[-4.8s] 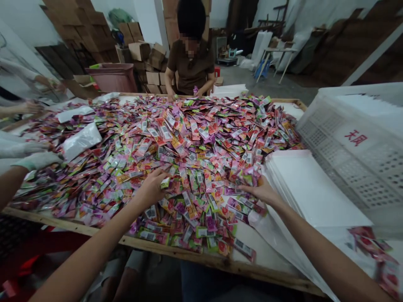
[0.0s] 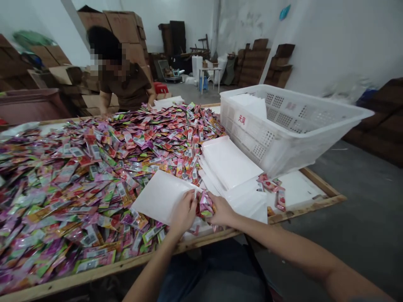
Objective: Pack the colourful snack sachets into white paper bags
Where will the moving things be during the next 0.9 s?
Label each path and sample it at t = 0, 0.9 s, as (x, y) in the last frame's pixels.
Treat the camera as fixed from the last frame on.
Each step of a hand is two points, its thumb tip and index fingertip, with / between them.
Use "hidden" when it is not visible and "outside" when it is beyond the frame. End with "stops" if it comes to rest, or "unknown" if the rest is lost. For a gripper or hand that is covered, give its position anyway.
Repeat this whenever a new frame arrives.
white paper bag: (164, 198) (174, 185)
right hand: (208, 221)/(203, 203) (197, 211)/(197, 207)

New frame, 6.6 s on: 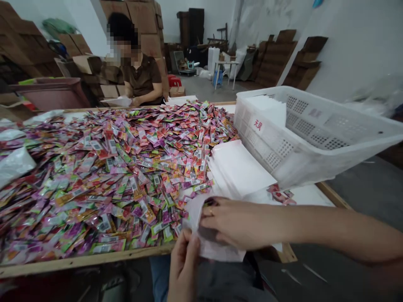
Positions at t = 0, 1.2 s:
white paper bag: (211, 228) (211, 259)
left hand: (200, 236)/(199, 249) (192, 279)/(194, 258)
right hand: (214, 244)/(209, 238) outside

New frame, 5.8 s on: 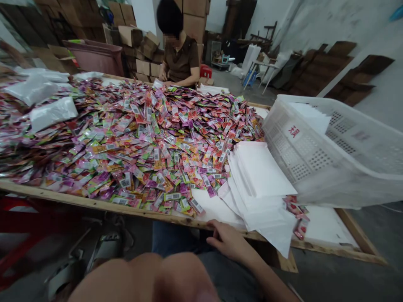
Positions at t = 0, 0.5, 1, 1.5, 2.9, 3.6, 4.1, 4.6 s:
bunch of colourful snack sachets: hidden hidden hidden hidden hidden hidden (205, 187) (240, 190)
right hand: (209, 241)/(207, 227) (212, 236)/(207, 226) (206, 153)/(210, 153) (212, 160)/(210, 157) (208, 152)/(210, 150) (215, 155)/(215, 154) (204, 193)/(207, 184) (231, 188)/(233, 190)

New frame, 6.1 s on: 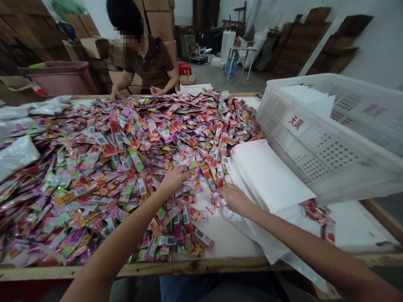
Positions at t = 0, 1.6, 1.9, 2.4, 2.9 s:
bunch of colourful snack sachets: (220, 197) (254, 167) (227, 157) (241, 152) (229, 192)
left hand: (182, 181)/(188, 176) (186, 167)/(184, 168) (197, 169)/(186, 169) (188, 167)/(185, 168) unknown
right hand: (224, 199)/(215, 195) (236, 170)/(240, 163) (222, 160)/(227, 157) (225, 156)/(234, 152) (218, 193)/(222, 191)

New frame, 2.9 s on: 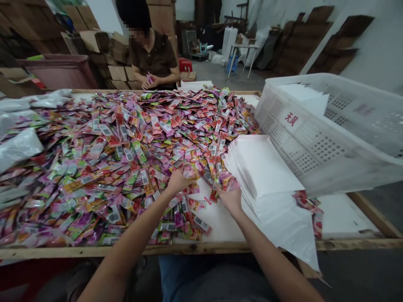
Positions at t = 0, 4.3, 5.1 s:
white paper bag: (268, 165) (233, 236) (201, 208)
bunch of colourful snack sachets: (227, 183) (349, 242) (304, 240)
right hand: (216, 184)/(220, 182) (315, 242)/(324, 233) (278, 243)/(285, 234)

